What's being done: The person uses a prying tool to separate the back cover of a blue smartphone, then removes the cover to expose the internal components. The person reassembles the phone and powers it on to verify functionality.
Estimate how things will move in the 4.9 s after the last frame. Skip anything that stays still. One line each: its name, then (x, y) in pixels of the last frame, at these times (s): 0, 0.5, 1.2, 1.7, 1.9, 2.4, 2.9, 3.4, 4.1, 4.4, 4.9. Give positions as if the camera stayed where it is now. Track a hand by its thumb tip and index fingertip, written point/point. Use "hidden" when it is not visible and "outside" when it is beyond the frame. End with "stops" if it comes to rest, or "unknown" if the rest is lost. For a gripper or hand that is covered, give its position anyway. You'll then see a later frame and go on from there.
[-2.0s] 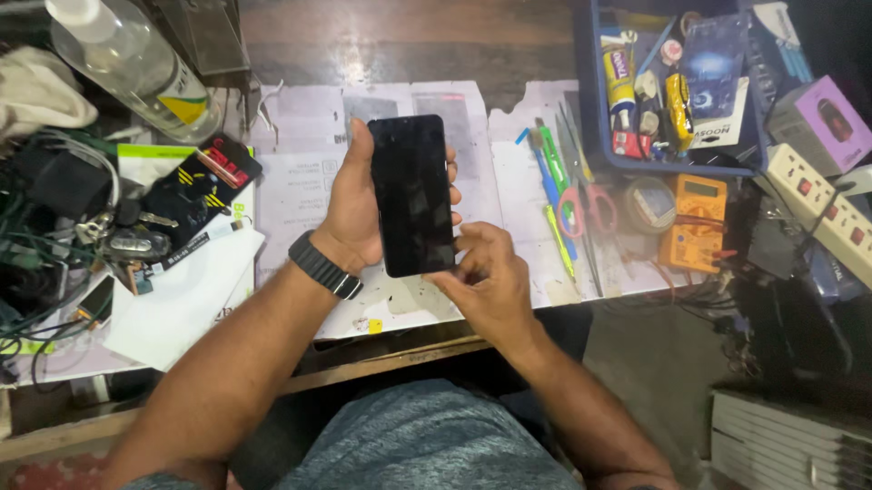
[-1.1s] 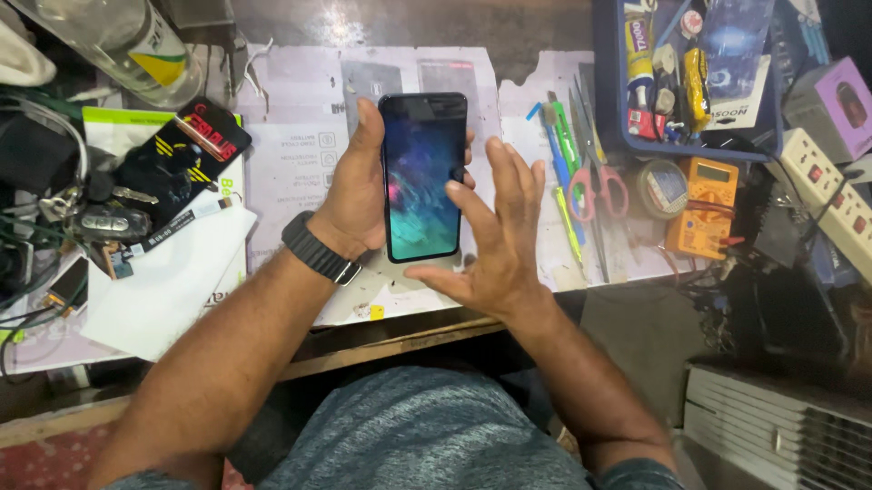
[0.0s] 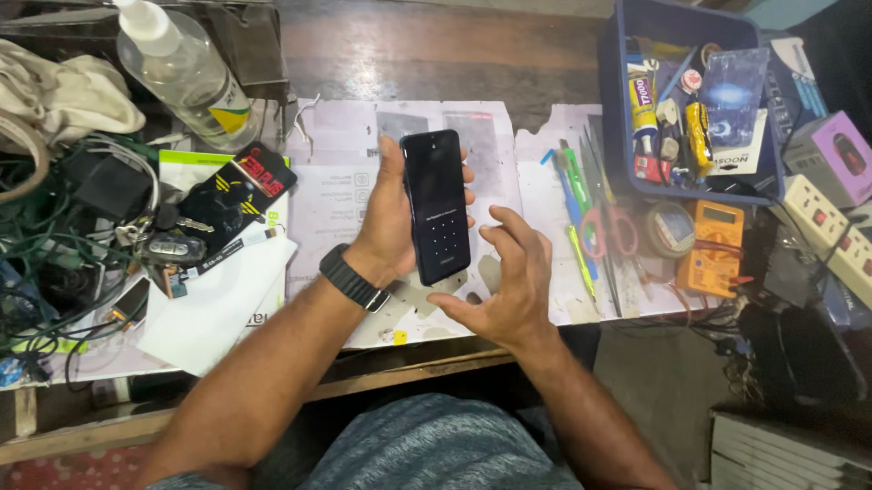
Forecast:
blue smartphone: (436, 206) (438, 211) (437, 209) (448, 210) (446, 197) (441, 206) (499, 212) (507, 243) (507, 267) stops
left hand: (378, 139)/(462, 151) (368, 146)/(470, 162) (370, 145)/(463, 162) (397, 144)/(449, 161) (370, 147)/(471, 154) (361, 143)/(471, 150) (455, 186)/(456, 159) (498, 229)/(496, 171) (487, 242)/(490, 218) stops
right hand: (431, 298)/(489, 231) (424, 306)/(481, 227) (440, 286)/(490, 207) (463, 268)/(490, 252) (440, 280)/(457, 273) (430, 285)/(490, 228) (484, 259)/(577, 194) (531, 221)/(480, 186) (531, 248)/(462, 226) (532, 247)/(462, 227) (524, 257)/(463, 236)

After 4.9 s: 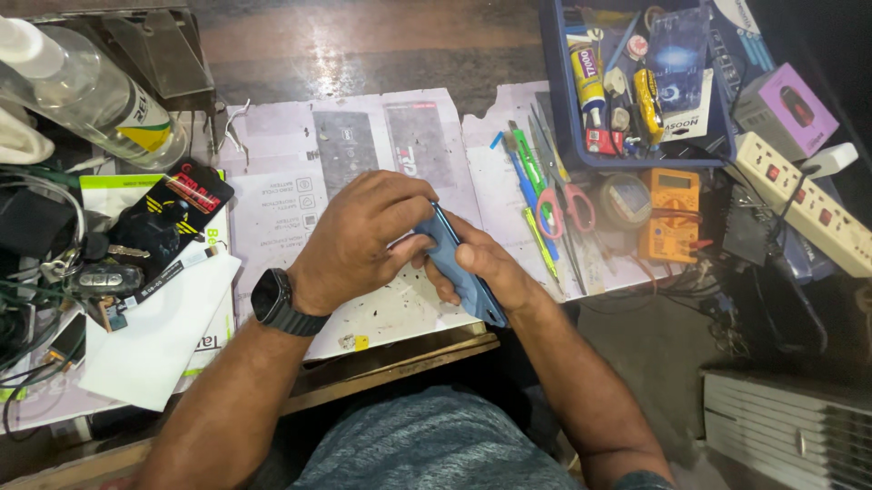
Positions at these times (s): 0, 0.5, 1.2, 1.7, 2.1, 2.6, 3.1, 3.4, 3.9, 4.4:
blue smartphone: (459, 264) (452, 268) (454, 266) (454, 262) (418, 222) (413, 218) (408, 218) (412, 215) (406, 220) (405, 229)
left hand: (429, 242)/(429, 214) (421, 245)/(421, 210) (416, 241)/(406, 231) (424, 242)/(424, 206) (423, 187)/(431, 168) (378, 166)/(413, 185) (375, 164)/(412, 182) (399, 180)/(426, 184) (401, 186)/(435, 184) (420, 212)/(439, 201)
right hand: (468, 249)/(415, 233) (456, 251)/(415, 214) (454, 247)/(410, 226) (459, 244)/(412, 216) (455, 186)/(429, 176) (455, 181)/(420, 176) (450, 187)/(419, 176) (437, 181)/(427, 185) (550, 219)/(559, 217) (559, 242)/(563, 238)

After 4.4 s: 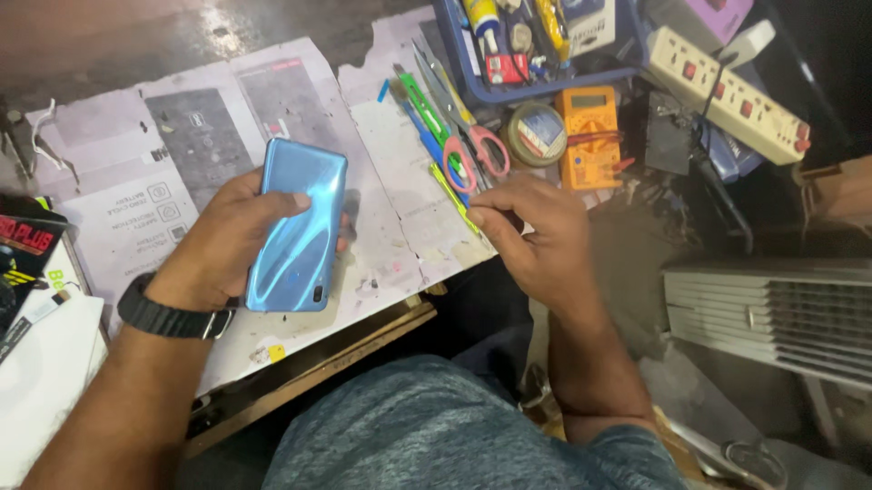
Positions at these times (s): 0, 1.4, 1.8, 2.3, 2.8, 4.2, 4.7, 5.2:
blue smartphone: (296, 226) (296, 242) (298, 245) (298, 249) (297, 220) (298, 210) stops
curved metal pry tool with black and blue handle: hidden outside outside outside outside (444, 184) stops
yellow and purple T7000 glue tube: (481, 15) outside outside (503, 12) stops
left hand: (306, 204)/(332, 182) (314, 220)/(329, 211) (320, 220)/(335, 222) (323, 224)/(349, 223) (309, 202)/(343, 189) (311, 211)/(335, 193) (315, 212)/(337, 192) (320, 209)/(342, 184)
right hand: (472, 210)/(476, 204) outside (522, 38)/(544, 20) outside outside (419, 180)/(425, 153) (419, 180)/(424, 155) (395, 180)/(412, 149)

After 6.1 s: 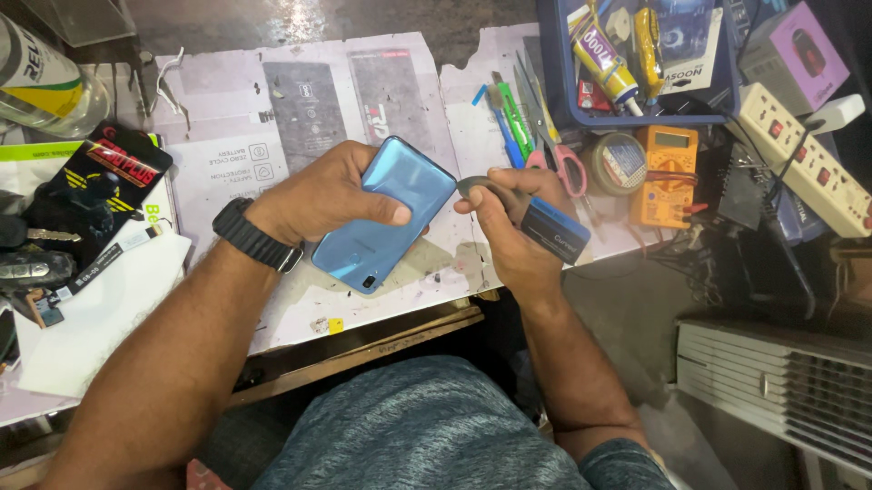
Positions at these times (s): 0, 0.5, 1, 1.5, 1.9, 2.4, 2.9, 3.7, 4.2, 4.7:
blue smartphone: (384, 215) (384, 217) (384, 217) (384, 216) (386, 215) (391, 221) (390, 231) (384, 235) stops
curved metal pry tool with black and blue handle: (526, 214) (525, 215) (527, 200) (525, 194) (525, 180) (518, 177) (493, 163) (481, 157) (476, 146) (474, 145)
left hand: (405, 220)/(422, 197) (406, 222)/(421, 197) (407, 223)/(420, 200) (408, 220)/(422, 197) (409, 218)/(423, 195) (410, 183)/(438, 187) (419, 199)/(444, 201) (417, 201)/(442, 210) (414, 201)/(441, 209) (418, 204)/(449, 203)
right hand: (481, 197)/(500, 176) (481, 198)/(493, 180) (483, 194)/(490, 173) (478, 193)/(490, 176) (485, 194)/(501, 161) (491, 178)/(501, 171) (465, 170)/(472, 161) (450, 166)/(460, 156) (444, 161)/(454, 151) (443, 155)/(451, 148)

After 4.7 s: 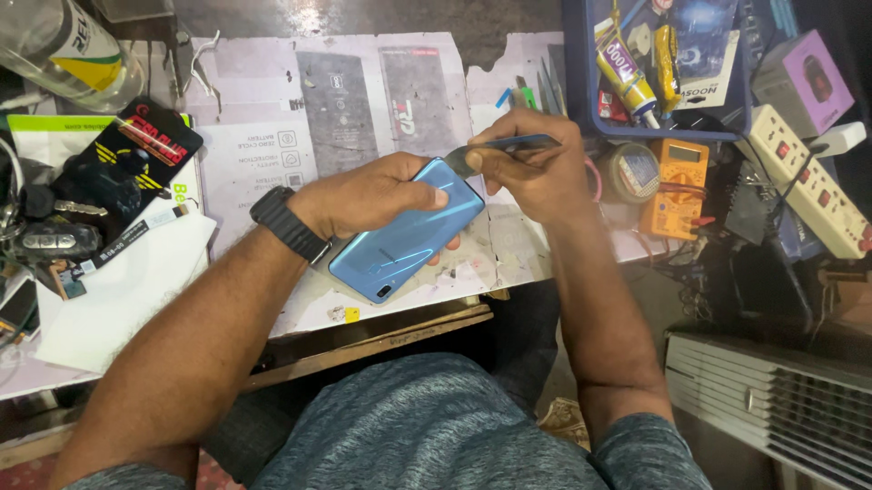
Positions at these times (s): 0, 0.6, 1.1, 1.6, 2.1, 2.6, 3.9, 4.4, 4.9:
blue smartphone: (407, 231) (406, 230) (406, 239) (402, 220) (405, 206) (412, 198) (416, 199) (413, 216) (411, 218)
curved metal pry tool with black and blue handle: (500, 147) (495, 138) (477, 147) (502, 130) (524, 159) (513, 176) (525, 144) (490, 109) (483, 102)
left hand: (443, 201)/(471, 203) (446, 198)/(463, 206) (450, 210)/(459, 227) (445, 184)/(458, 194) (436, 151)/(455, 173) (428, 138)/(448, 158) (433, 129)/(464, 155) (420, 112)/(482, 165) (424, 119)/(476, 176)
right hand: (469, 155)/(477, 148) (464, 151)/(471, 141) (444, 160)/(449, 152) (473, 156)/(479, 143) (493, 171)/(510, 166) (480, 176)/(497, 176) (491, 156)/(504, 146) (457, 139)/(469, 127) (447, 133)/(458, 121)

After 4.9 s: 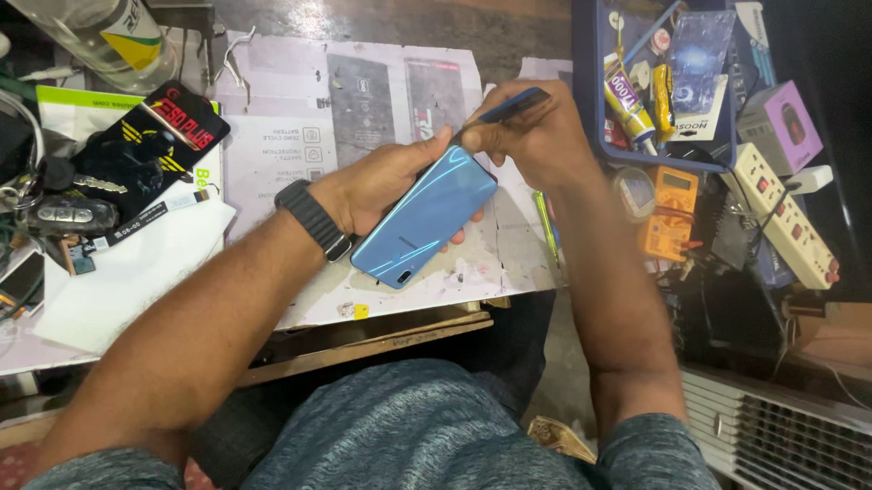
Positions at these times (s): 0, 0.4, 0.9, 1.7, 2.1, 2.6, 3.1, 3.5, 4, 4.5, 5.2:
blue smartphone: (424, 218) (415, 227) (444, 128) (380, 120) (385, 130) (395, 140) (400, 147) (415, 173) (416, 174) (418, 177) (419, 184)
curved metal pry tool with black and blue handle: (499, 113) (495, 135) (557, 164) (486, 204) (488, 196) (486, 192) (487, 189) (499, 177) (509, 163) (514, 155) (511, 151)
left hand: (445, 124)/(486, 182) (434, 114)/(476, 185) (415, 115)/(444, 87) (296, 14)/outside (296, 16)/(398, 27) (337, 34)/(413, 45) (351, 41)/(422, 53) (383, 65)/(451, 89) (382, 61)/(453, 88) (392, 71)/(455, 96) (395, 79)/(458, 108)
right hand: (464, 140)/(474, 129) (467, 168)/(471, 152) (522, 155)/(529, 148) (455, 210)/(451, 210) (457, 200)/(453, 202) (457, 193)/(453, 196) (459, 192)/(457, 194) (471, 174)/(467, 183) (483, 159)/(479, 172) (488, 145)/(481, 151) (488, 148)/(482, 155)

